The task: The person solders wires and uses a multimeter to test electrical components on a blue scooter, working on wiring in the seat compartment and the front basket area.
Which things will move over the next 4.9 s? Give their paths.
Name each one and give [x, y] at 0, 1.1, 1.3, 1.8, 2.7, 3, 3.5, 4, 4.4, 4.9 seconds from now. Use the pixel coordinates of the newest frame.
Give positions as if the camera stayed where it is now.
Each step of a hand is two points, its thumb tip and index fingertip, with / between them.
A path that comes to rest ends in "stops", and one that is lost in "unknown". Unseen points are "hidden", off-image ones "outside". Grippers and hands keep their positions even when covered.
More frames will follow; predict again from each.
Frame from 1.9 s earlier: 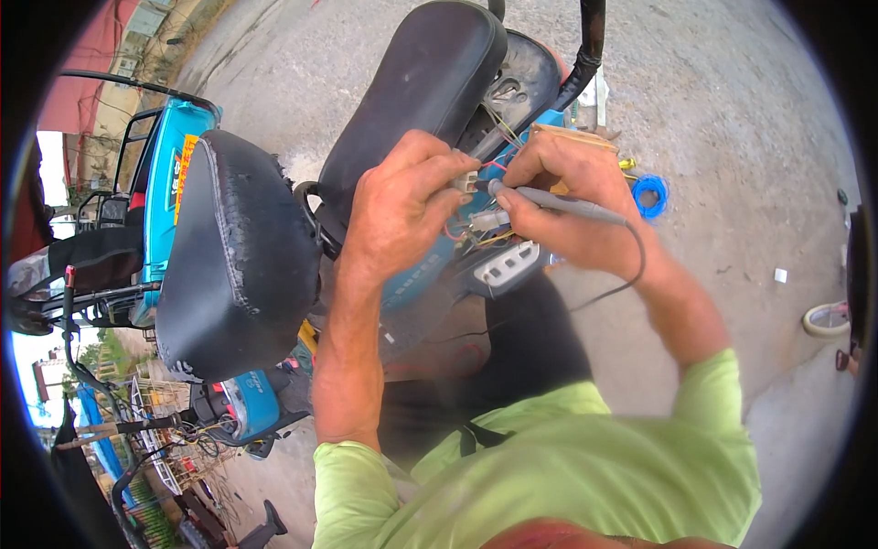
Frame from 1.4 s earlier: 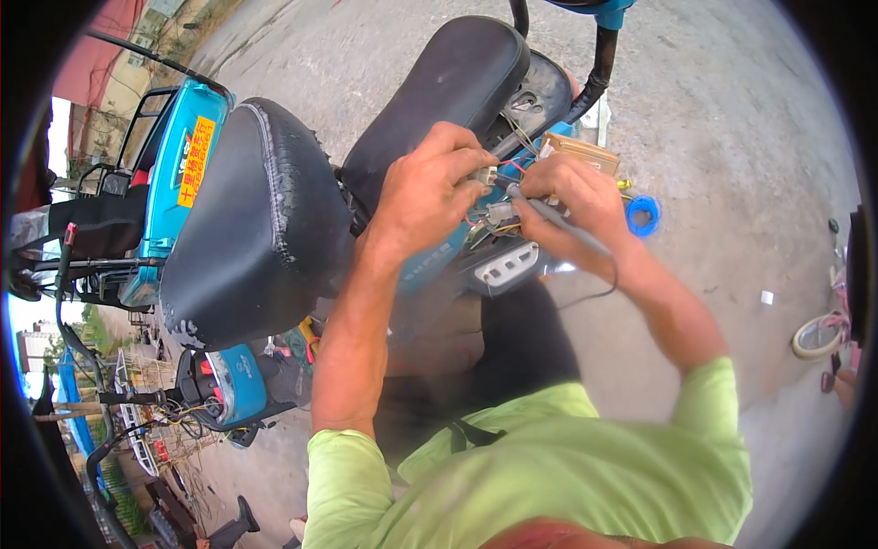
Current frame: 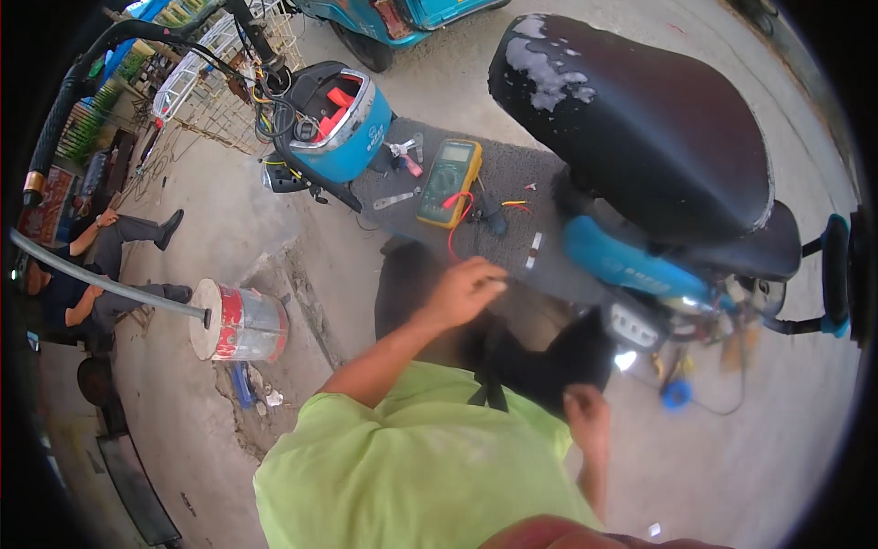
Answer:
red-tipped multimeter probe with red lead: [491, 280] [471, 266] [474, 259] [452, 294] [513, 309] [536, 314] [531, 315] [486, 294] [462, 268] [449, 191]
bundle of coloured wires with small connectors: [263, 117] [263, 117] [263, 117] [263, 117] [263, 117] [263, 117] [263, 117] [263, 117] [263, 117] [276, 132]
left hand: [500, 288]/[503, 277] [463, 248]/[459, 251] [456, 232]/[459, 236] [442, 299]/[454, 310] [468, 269]/[483, 265] [482, 321]/[477, 324] [629, 371]/[634, 372] [465, 275]/[481, 275] [418, 257]/[436, 253] [261, 127]/[267, 120]
right hand: [567, 399]/[568, 392] [470, 294]/[477, 289] [467, 287]/[474, 285] [517, 189]/[496, 199] [490, 350]/[488, 345] [539, 301]/[525, 295] [549, 283]/[533, 277] [518, 324]/[530, 320] [468, 287]/[468, 275] [444, 215]/[452, 201]

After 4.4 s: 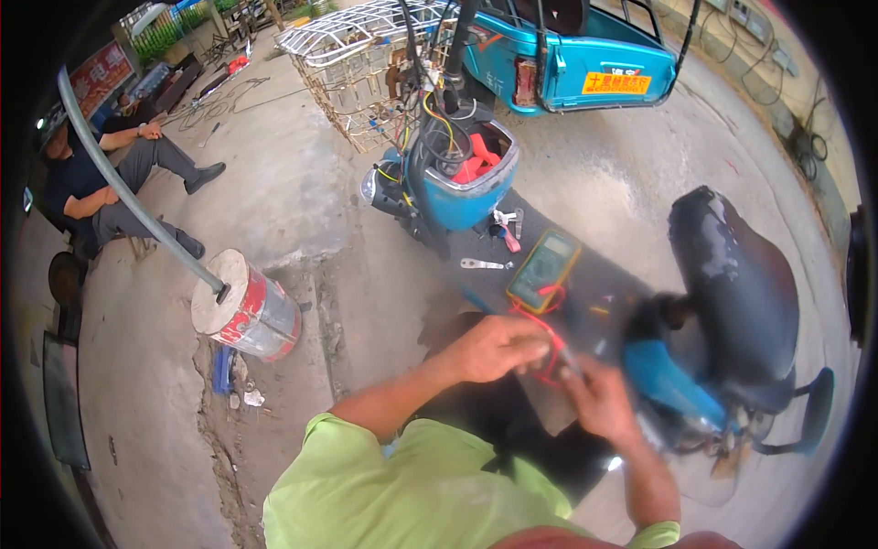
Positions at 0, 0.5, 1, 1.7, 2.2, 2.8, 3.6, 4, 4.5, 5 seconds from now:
red-tipped multimeter probe with red lead: [568, 361] [615, 304] [612, 261] [561, 148] [460, 159] [423, 170] [468, 158] [450, 160] [454, 165] [454, 167]
bundle of coloured wires with small connectors: [405, 135] [401, 144] [374, 127] [415, 145] [409, 153] [415, 152] [435, 161] stops
black and chrome scooter headlight: [386, 189] [386, 189] [348, 200] [410, 224] [389, 219] [390, 223] [420, 234] stops
left hand: [539, 340]/[550, 340] [390, 132]/[395, 127] [366, 131]/[366, 140] [403, 143]/[410, 140] [390, 149]/[397, 148] [401, 149]/[408, 150] [421, 155]/[426, 157] [426, 153]/[429, 159] [431, 161]/[432, 164] [427, 160]/[429, 165]
right hand: [566, 378]/[563, 366] [614, 325]/[605, 310] [612, 275]/[602, 285] [565, 163]/[562, 183] [460, 175]/[476, 192] [402, 187]/[417, 179] [446, 177]/[458, 178] [426, 178]/[441, 177] [436, 179]/[444, 182] [434, 183]/[436, 185]

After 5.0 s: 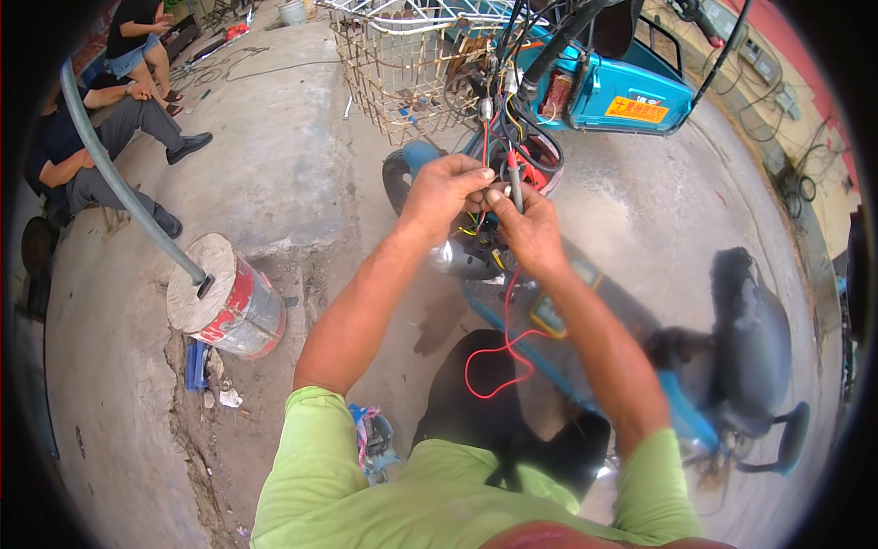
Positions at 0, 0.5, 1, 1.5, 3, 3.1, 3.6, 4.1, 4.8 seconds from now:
red-tipped multimeter probe with red lead: [514, 183] [519, 184] [531, 186] [526, 192] [506, 181] [505, 180] [497, 171] [492, 162] [515, 175]
bundle of coloured wires with small connectors: [491, 170] [494, 172] [506, 172] [490, 184] [475, 180] [473, 176] [465, 163] [458, 154] [478, 165]
black and chrome scooter headlight: [464, 254] [468, 253] [479, 255] [466, 254] [461, 258] [460, 257] [453, 248] [452, 237] [458, 253]
left hand: [488, 171]/[488, 176] [491, 172]/[490, 176] [503, 179]/[501, 184] [488, 202]/[485, 201] [465, 184]/[459, 177] [465, 181]/[459, 171] [449, 157]/[447, 148] [439, 140]/[438, 130] [467, 164]/[471, 166]
right hand: [492, 197]/[488, 198] [495, 201]/[496, 199] [507, 203]/[508, 198] [490, 214]/[496, 207] [480, 205]/[479, 203] [481, 204]/[478, 202] [479, 198]/[474, 198] [479, 187]/[475, 190] [490, 188]/[489, 196]

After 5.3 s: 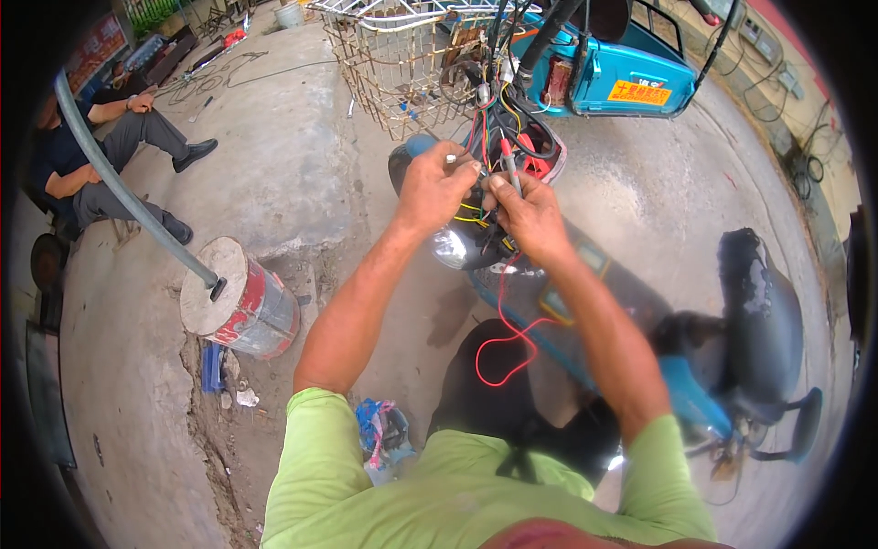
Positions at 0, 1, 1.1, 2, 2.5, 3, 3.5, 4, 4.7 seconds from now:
red-tipped multimeter probe with red lead: [512, 169] [505, 167] [502, 170] [489, 162] [507, 180] [508, 178] [489, 198] [535, 180] [541, 188]
bundle of coloured wires with small connectors: [476, 161] [480, 132] [479, 135] [476, 156] [487, 163] [487, 166] [475, 172] [503, 178] hidden
black and chrome scooter headlight: [465, 240] [450, 226] [449, 226] [469, 243] [467, 246] [473, 247] [454, 245] [481, 249] [493, 257]
left hand: [475, 161]/[470, 164] [455, 79]/[467, 80] [449, 90]/[457, 90] [470, 133]/[478, 147] [486, 165]/[484, 177] [477, 163]/[480, 179] [414, 114]/[418, 129] [501, 181]/[512, 166] [513, 176]/[520, 169]
right hand: [493, 181]/[484, 191] [487, 180]/[484, 186] [486, 182]/[482, 187] [473, 180]/[474, 195] [491, 194]/[488, 208] [490, 189]/[491, 200] [483, 206]/[483, 224] [522, 189]/[509, 200] [523, 197]/[515, 204]

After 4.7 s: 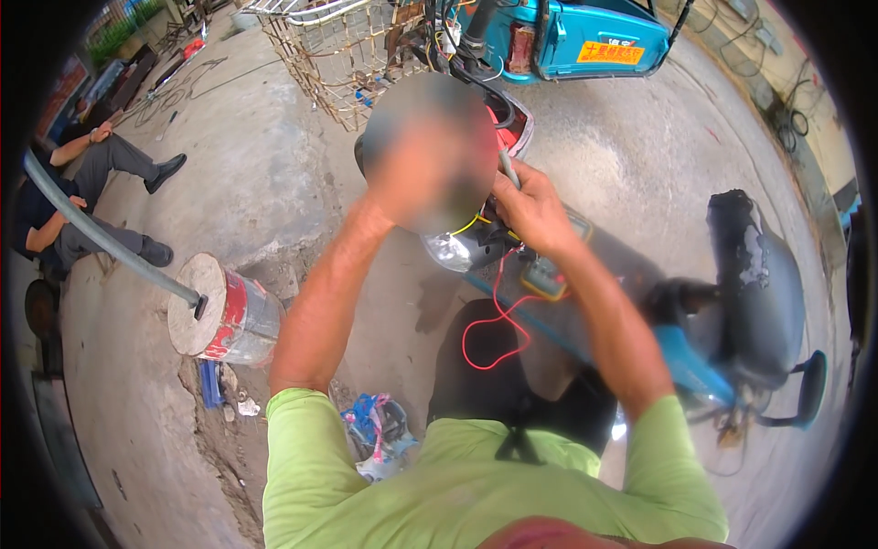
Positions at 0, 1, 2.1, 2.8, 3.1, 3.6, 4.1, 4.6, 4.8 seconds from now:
grey multimeter probe with black lead: hidden hidden hidden [746, 432] [746, 432] [752, 433] [760, 464] [752, 444] [751, 442]
red-tipped multimeter probe with red lead: [506, 163] [489, 189] [478, 187] [666, 399] [715, 456] [739, 450] [741, 500] [743, 451] [742, 448]
bundle of coloured wires with small connectors: hidden hidden [430, 155] [401, 134] stops
black and chrome scooter headlight: [461, 243] [457, 245] [426, 236] [391, 192] stops
left hand: [472, 155]/[478, 146] [452, 181]/[458, 172] [422, 177]/[430, 169] [339, 152]/[327, 137] [577, 325]/[583, 317] [741, 394]/[752, 392] [735, 391]/[746, 392] stops
right hand: [487, 176]/[480, 183] [494, 190]/[492, 194] [477, 194]/[482, 195] [660, 401]/[654, 389] [715, 440]/[711, 432] [744, 430]/[751, 425] [746, 469]/[755, 468] [745, 435]/[753, 434] [743, 432]/[752, 431]

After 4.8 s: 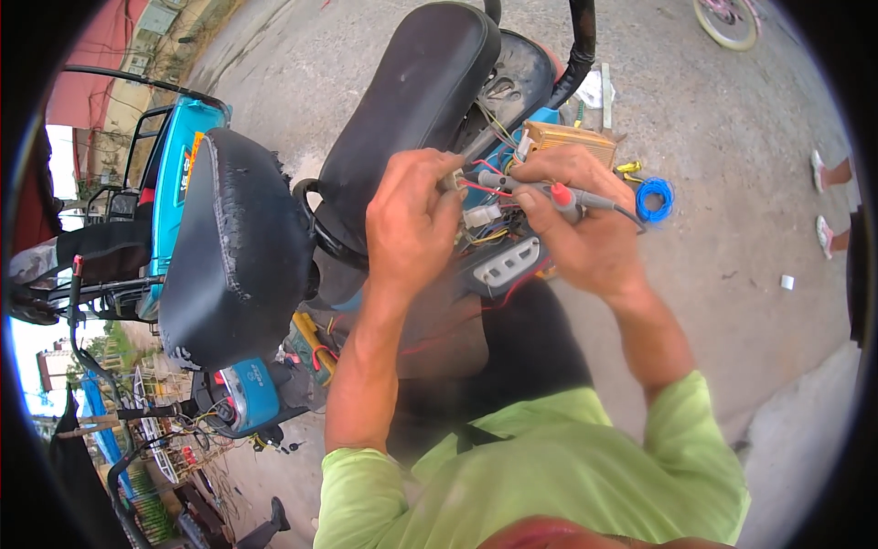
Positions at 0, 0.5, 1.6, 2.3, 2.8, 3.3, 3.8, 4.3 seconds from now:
grey multimeter probe with black lead: [546, 191] [538, 214] [493, 187] hidden hidden hidden hidden hidden
red-tipped multimeter probe with red lead: [567, 203] [534, 235] [559, 206] [378, 393] [289, 472] [181, 384] [164, 378] [165, 385]
bundle of coloured wires with small connectors: [226, 445] [226, 445] [226, 445] [226, 445] [226, 445] [226, 445] [202, 434] [206, 427]
left hand: [448, 194]/[456, 163] [450, 192]/[461, 158] [449, 195]/[445, 164] [453, 225]/[447, 193] [300, 419]/[295, 411] [249, 455]/[245, 448] [202, 435]/[197, 430] [201, 412]/[193, 411]
right hand: [523, 198]/[526, 174] [507, 207]/[502, 184] [511, 223]/[515, 177] [413, 437]/[446, 395] [288, 482]/[292, 464] [182, 388]/[192, 382] [161, 380]/[170, 374] [164, 390]/[172, 381]

